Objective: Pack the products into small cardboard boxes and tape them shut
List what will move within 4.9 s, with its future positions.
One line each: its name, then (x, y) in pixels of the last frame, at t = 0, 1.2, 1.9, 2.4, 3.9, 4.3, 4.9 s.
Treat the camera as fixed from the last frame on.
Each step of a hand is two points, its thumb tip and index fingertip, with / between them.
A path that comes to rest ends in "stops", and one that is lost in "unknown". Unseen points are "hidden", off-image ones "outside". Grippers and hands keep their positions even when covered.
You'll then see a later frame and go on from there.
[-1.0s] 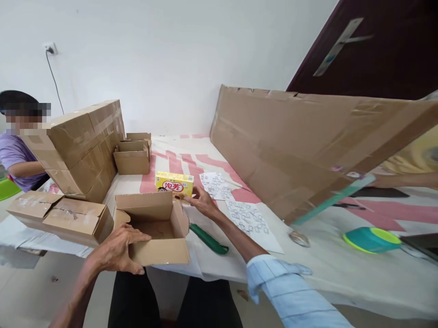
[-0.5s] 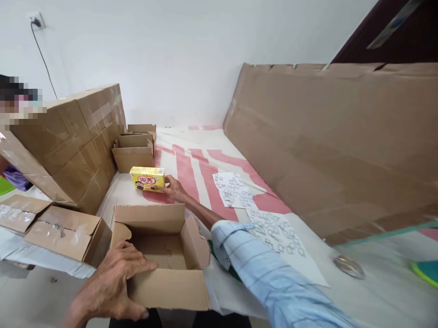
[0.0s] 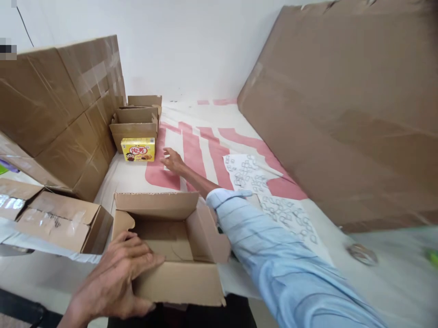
empty open small cardboard box: (168, 246) (173, 258) (125, 178) (122, 167) hidden hidden (139, 129)
green utility knife: (225, 235) (225, 235) hidden hidden (212, 232) (214, 235) (210, 230)
left hand: (153, 303)/(164, 265) (132, 259)/(148, 247) (139, 224)/(142, 207) (138, 190)/(133, 187) unknown

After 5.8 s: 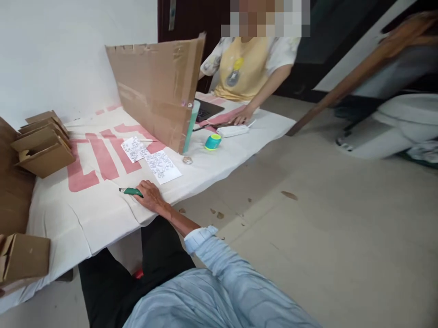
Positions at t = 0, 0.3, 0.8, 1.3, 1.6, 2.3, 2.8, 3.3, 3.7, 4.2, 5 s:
small cardboard box with clear tape: (24, 264) (48, 249) (84, 226) (93, 231) (96, 233) (98, 234) (105, 230) (84, 242) (81, 246) (81, 246) (85, 246)
green utility knife: (131, 191) (131, 189) (129, 191) (137, 201) (142, 202) (149, 207) hidden hidden hidden hidden hidden
right hand: (136, 195)/(136, 193) (135, 193)/(137, 191) (138, 193)/(138, 192) (142, 201)/(142, 196) (144, 202)/(145, 197) (147, 204)/(151, 203) (142, 202)/(143, 199) (72, 242)/(73, 243) (79, 235)/(87, 238) (79, 236)/(87, 238) (82, 231)/(84, 233)

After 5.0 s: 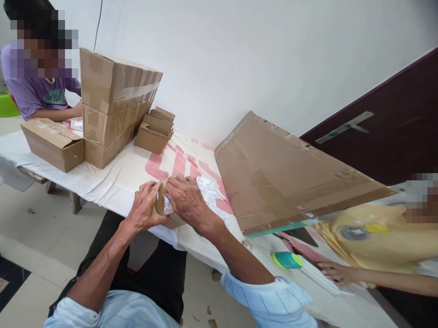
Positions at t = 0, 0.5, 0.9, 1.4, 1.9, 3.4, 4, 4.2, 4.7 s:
small cardboard box with clear tape: (169, 202) (169, 203) (169, 203) (169, 200) (177, 201) (163, 190) (161, 192) (160, 193) (167, 200)
left hand: (167, 219)/(165, 184) (169, 219)/(165, 184) (169, 220)/(166, 184) (168, 219)/(164, 184) (166, 219)/(162, 182) (150, 202)/(145, 171) unknown
right hand: (169, 192)/(165, 194) (168, 192)/(166, 195) (167, 200)/(165, 195) (168, 194)/(166, 198) (206, 187)/(205, 192) (227, 225)/(223, 224) (225, 224)/(220, 225) (224, 225)/(219, 226) (224, 237)/(219, 232)

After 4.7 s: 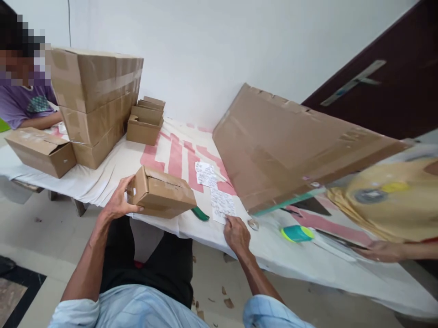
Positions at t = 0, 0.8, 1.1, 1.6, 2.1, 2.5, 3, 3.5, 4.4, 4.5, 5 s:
green utility knife: (200, 213) (200, 213) (200, 213) (200, 213) (200, 213) (200, 213) (191, 200) (178, 184) (150, 175) (152, 175) (190, 178)
left hand: (142, 208)/(136, 175) (150, 207)/(143, 182) (148, 205)/(142, 185) (139, 206)/(135, 193) (138, 188)/(136, 176) (133, 189)/(130, 182) (134, 189)/(132, 176) (136, 194)/(133, 179) stops
right hand: (228, 221)/(223, 217) (229, 224)/(225, 220) (229, 223)/(225, 220) (232, 223)/(226, 219) (193, 200)/(184, 196) (187, 198)/(177, 194) (195, 207)/(196, 207) (184, 186)/(180, 188) (154, 175)/(159, 178) (154, 174)/(161, 176) (191, 178)/(195, 182)

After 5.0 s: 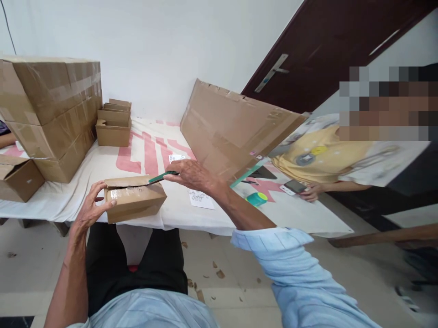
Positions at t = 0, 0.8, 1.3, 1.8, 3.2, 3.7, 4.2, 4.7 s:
small cardboard box with clear tape: (135, 199) (139, 198) (135, 196) (124, 196) (123, 196) (124, 197) (127, 198) (130, 198)
green utility knife: (162, 177) (171, 174) (189, 168) (165, 199) (168, 211) stops
left hand: (115, 201)/(110, 188) (118, 201)/(114, 186) (117, 203)/(111, 182) (103, 208)/(97, 179) (109, 216)/(100, 182) (109, 219)/(101, 184) (107, 219)/(102, 184) (110, 213)/(103, 185)
right hand: (163, 176)/(167, 179) (171, 175)/(173, 177) (188, 171)/(188, 174) (169, 201)/(167, 197) (120, 217)/(112, 215) (132, 197)/(135, 193) (147, 196)/(148, 189) (162, 187)/(158, 181)

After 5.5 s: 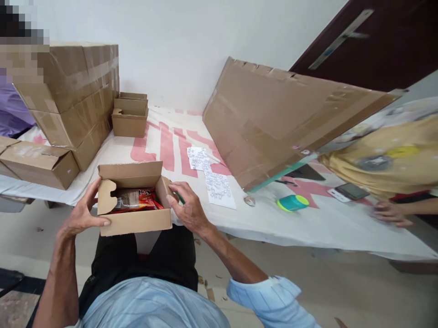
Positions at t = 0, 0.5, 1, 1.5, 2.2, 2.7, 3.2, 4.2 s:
small cardboard box with clear tape: (134, 200) (134, 196) (135, 196) (142, 190) (143, 185) stops
red snack bag: (138, 200) (138, 200) (126, 199) (124, 180) (127, 146) (130, 137) (136, 156) (143, 115)
left hand: (110, 220)/(101, 177) (114, 213)/(105, 173) (115, 211)/(108, 174) (121, 201)/(113, 168) (129, 164)/(126, 157) (122, 146)/(123, 153) (128, 154)/(119, 163) (123, 139)/(120, 139)
right hand: (169, 195)/(166, 187) (153, 194)/(155, 192) (149, 201)/(150, 202) (159, 165)/(159, 171) (179, 131)/(168, 140) (153, 144)/(150, 145) unknown

